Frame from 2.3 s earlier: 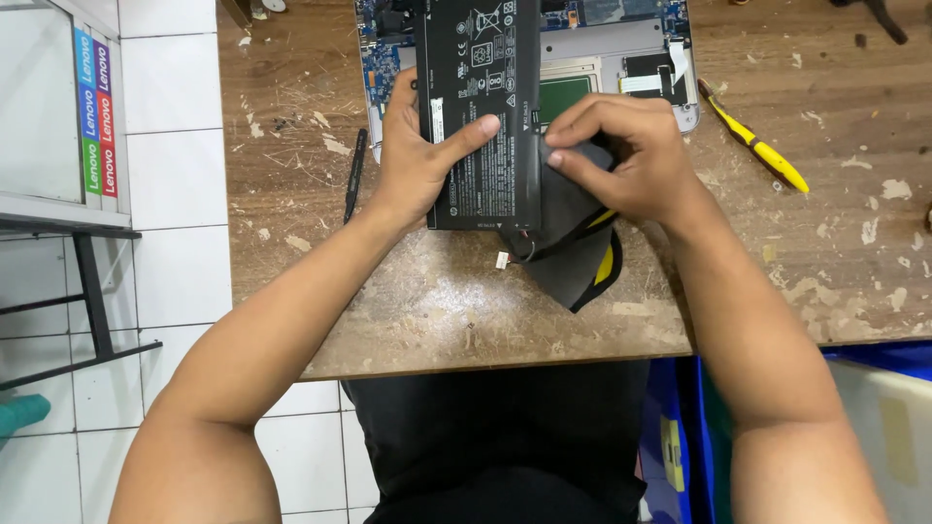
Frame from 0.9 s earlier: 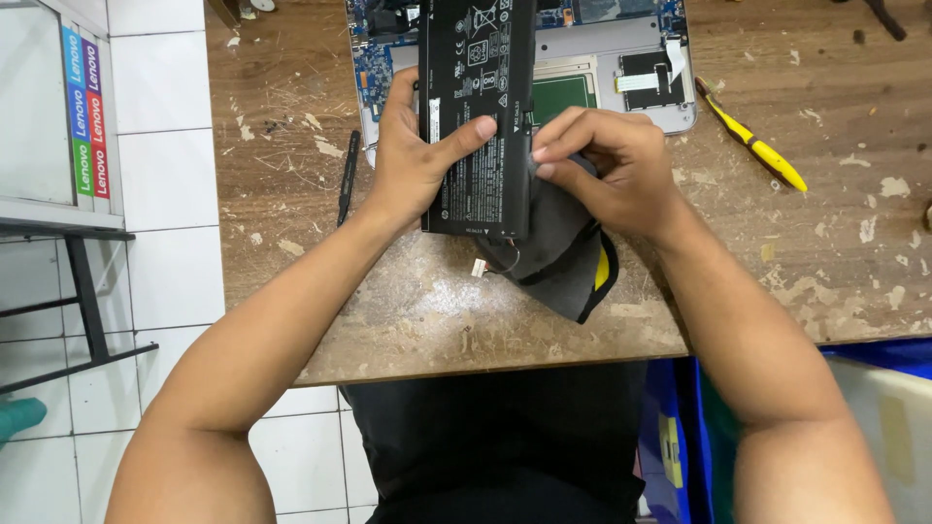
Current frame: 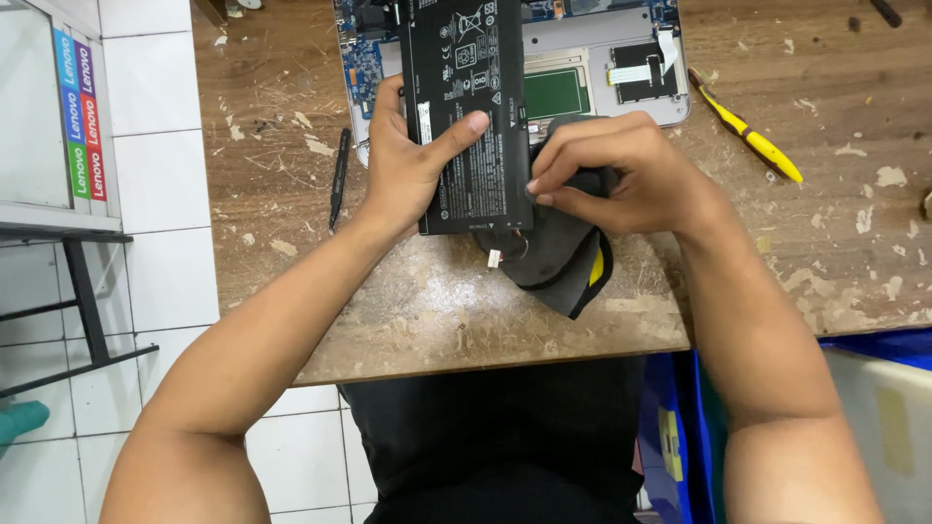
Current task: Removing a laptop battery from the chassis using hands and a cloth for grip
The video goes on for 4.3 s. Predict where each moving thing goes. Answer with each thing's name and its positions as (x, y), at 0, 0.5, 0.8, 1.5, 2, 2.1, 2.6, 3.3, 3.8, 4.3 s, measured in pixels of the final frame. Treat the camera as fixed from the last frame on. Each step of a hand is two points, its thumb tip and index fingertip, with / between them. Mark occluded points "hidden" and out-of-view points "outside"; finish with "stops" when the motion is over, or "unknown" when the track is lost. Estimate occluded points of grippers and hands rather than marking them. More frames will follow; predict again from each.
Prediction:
black laptop battery: (463, 74) (453, 67) (452, 65) (472, 75) (423, 50) (433, 55) (469, 73) (441, 56) (463, 64) (433, 48)
gray and yellow cloth: (556, 233) (557, 236) (556, 234) (566, 220) (549, 235) (551, 234) (568, 218) (555, 227) (563, 222) (554, 228)
left hand: (481, 122)/(429, 80) (474, 110)/(424, 73) (472, 108)/(415, 72) (493, 122)/(430, 68) (448, 90)/(390, 53) (457, 97)/(403, 62) (493, 121)/(429, 71) (465, 96)/(403, 62) (491, 113)/(423, 60) (461, 88)/(392, 52)
right hand: (532, 195)/(543, 199) (530, 209)/(541, 207) (529, 192)/(533, 195) (549, 126)/(552, 124) (524, 191)/(530, 195) (524, 183)/(532, 182) (556, 118)/(559, 116) (530, 168)/(534, 169) (541, 139)/(545, 141) (529, 168)/(536, 171)

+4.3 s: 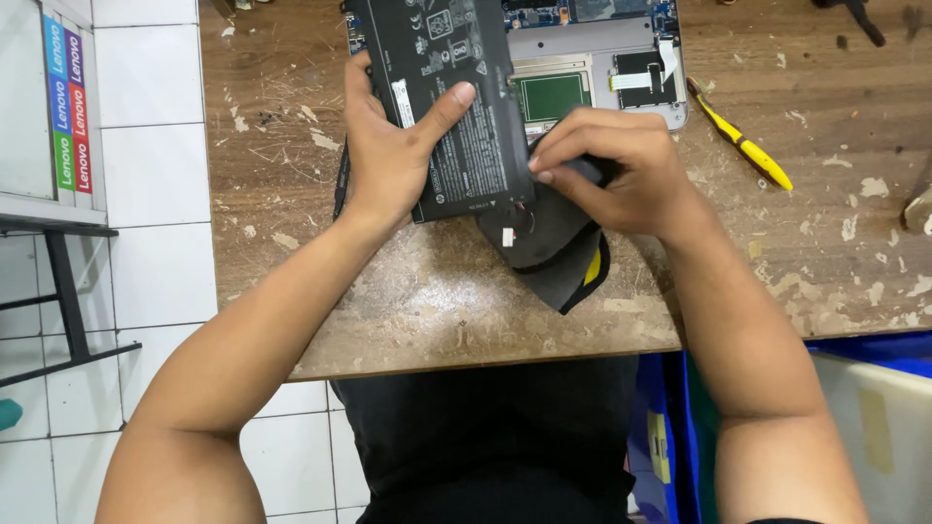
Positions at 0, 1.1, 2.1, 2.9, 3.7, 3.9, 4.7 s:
black laptop battery: (438, 49) (468, 60) (478, 67) (494, 76) (457, 54) (462, 57) (476, 67)
gray and yellow cloth: (555, 230) (569, 212) (567, 222) stops
left hand: (465, 89)/(397, 52) (492, 110)/(421, 57) (502, 117)/(425, 55) (516, 128)/(441, 55) (475, 93)/(412, 47) (482, 98)/(418, 54) (492, 112)/(432, 54)
right hand: (532, 170)/(538, 173) (561, 118)/(566, 117) (552, 136)/(554, 139) (552, 138)/(591, 125) (553, 136)/(557, 127) (541, 130)/(550, 123) (548, 141)/(550, 137)

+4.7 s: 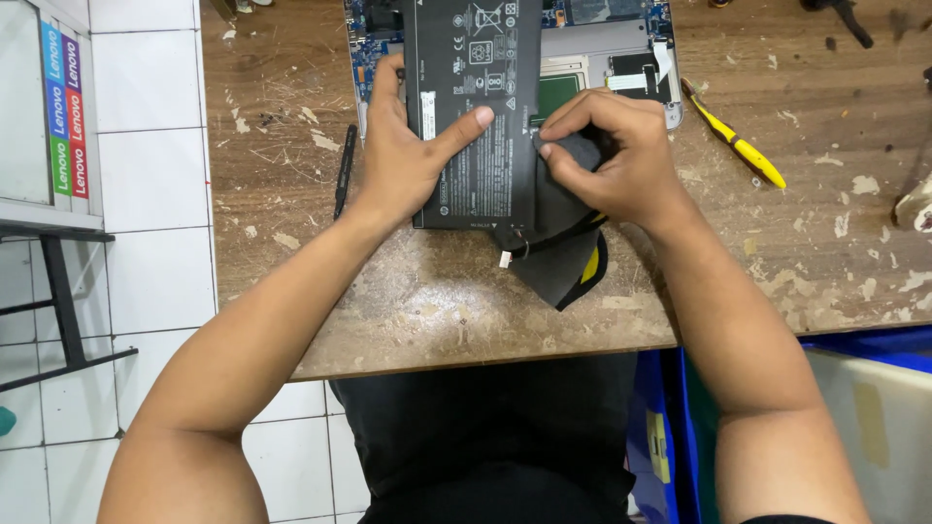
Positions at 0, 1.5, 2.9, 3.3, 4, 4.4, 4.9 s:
black laptop battery: (473, 70) (485, 71) (411, 44) (409, 41) (377, 66) (380, 77) (367, 71)
gray and yellow cloth: (561, 218) (562, 219) (540, 221) (551, 203) (549, 196) (556, 196) (550, 201)
left hand: (489, 115)/(429, 57) (497, 118)/(432, 49) (414, 71)/(356, 40) (452, 109)/(445, 68) (464, 123)/(468, 96) (486, 145)/(432, 197) (486, 129)/(484, 112)
right hand: (545, 143)/(547, 139) (551, 139)/(559, 142) (529, 152)/(528, 142) (579, 110)/(584, 89) (570, 111)/(590, 105) (582, 94)/(610, 102) (562, 115)/(580, 113)

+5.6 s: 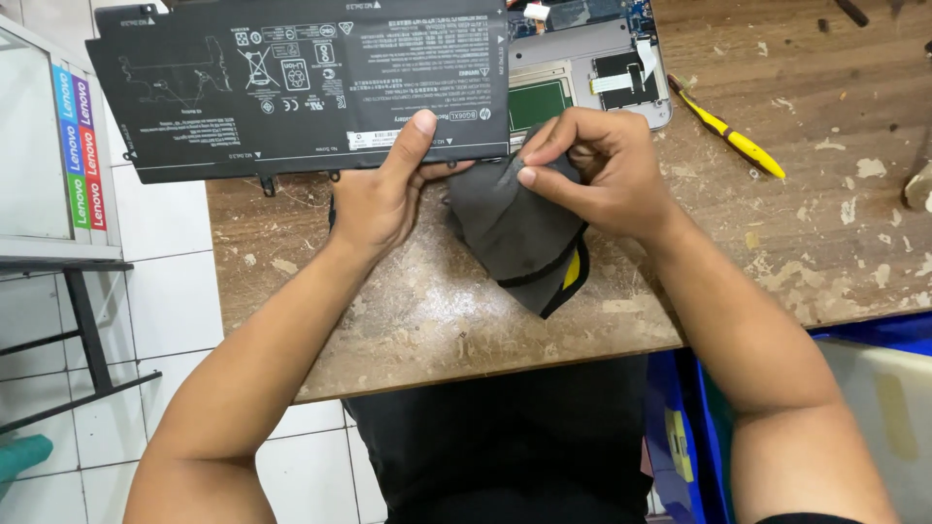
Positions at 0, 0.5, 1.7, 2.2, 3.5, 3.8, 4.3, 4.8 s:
black laptop battery: (310, 90) (338, 94) (356, 129) (341, 127) (359, 112) (381, 120) (391, 114) (392, 113)
gray and yellow cloth: (520, 233) (529, 227) (547, 210) (550, 200) (570, 184) (574, 204) (574, 215) (570, 225)
left hand: (434, 120)/(433, 101) (455, 141)/(447, 173) (466, 213)/(483, 167) (467, 158)/(468, 146) (472, 171)/(410, 212) (465, 187)/(448, 141) (465, 178)/(451, 142) (458, 172)/(444, 138)
right hand: (520, 175)/(531, 162) (534, 144)/(551, 140) (566, 104)/(600, 111) (574, 93)/(594, 92) (604, 65)/(627, 67) (577, 121)/(600, 91) (582, 148)/(587, 134) (583, 177)/(587, 167)

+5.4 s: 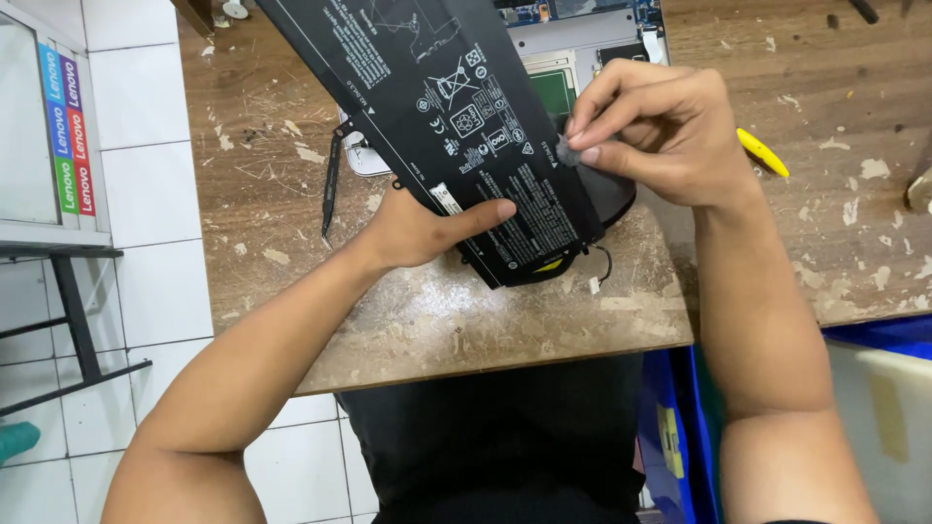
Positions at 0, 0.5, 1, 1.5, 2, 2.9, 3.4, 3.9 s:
black laptop battery: (460, 122) (490, 147) (471, 123) (498, 167) (497, 159) (513, 178) (484, 148) (499, 178)
gray and yellow cloth: (604, 192) (602, 189) (598, 174) (598, 183) (599, 170) (604, 160) (572, 196) (587, 183)
left hand: (511, 207)/(507, 154) (523, 238)/(530, 168) (510, 212)/(513, 152) (516, 256)/(531, 207) (517, 247)/(527, 198) (527, 261)/(538, 207) (496, 219)/(506, 173) (502, 253)/(514, 211)
right hand: (575, 157)/(577, 144) (572, 136)/(581, 134) (586, 116)/(597, 112) (582, 108)/(593, 109) (592, 90)/(611, 91) (599, 84)/(596, 90) (555, 171)/(551, 175) (574, 103)/(579, 116)

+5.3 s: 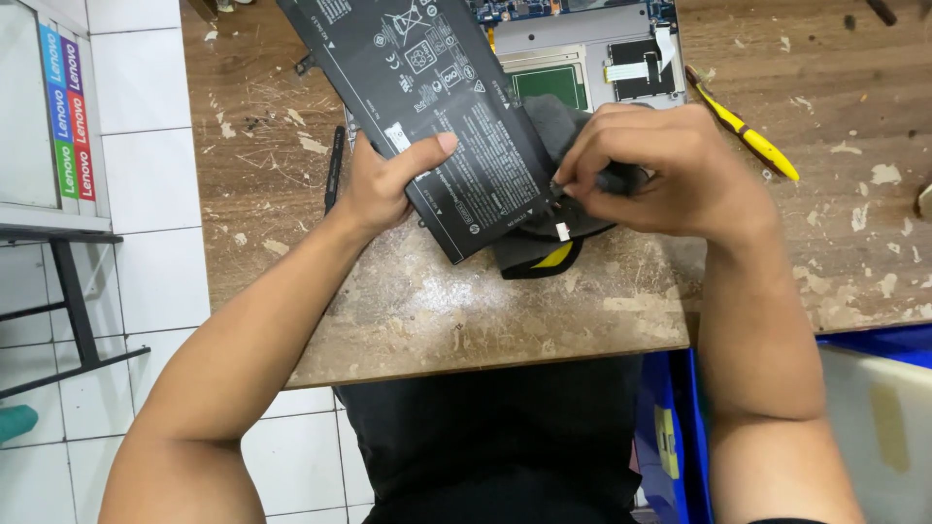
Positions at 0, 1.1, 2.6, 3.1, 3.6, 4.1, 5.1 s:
black laptop battery: (419, 76) (415, 78) (418, 81) (425, 84) (494, 148) (508, 183) (502, 200)
gray and yellow cloth: (556, 204) (569, 205) (583, 229) (597, 203) (599, 199) (612, 177) (653, 160)
left hand: (454, 142)/(448, 98) (448, 147)/(441, 105) (460, 152)/(452, 109) (465, 162)/(463, 124) (508, 229)/(520, 176) (508, 258)/(522, 206) (485, 286)/(499, 251)
right hand: (565, 184)/(590, 197) (568, 179)/(604, 192) (583, 203)/(635, 204) (607, 159)/(660, 170) (576, 130)/(643, 166) (617, 89)/(669, 137) (667, 57)/(714, 112)

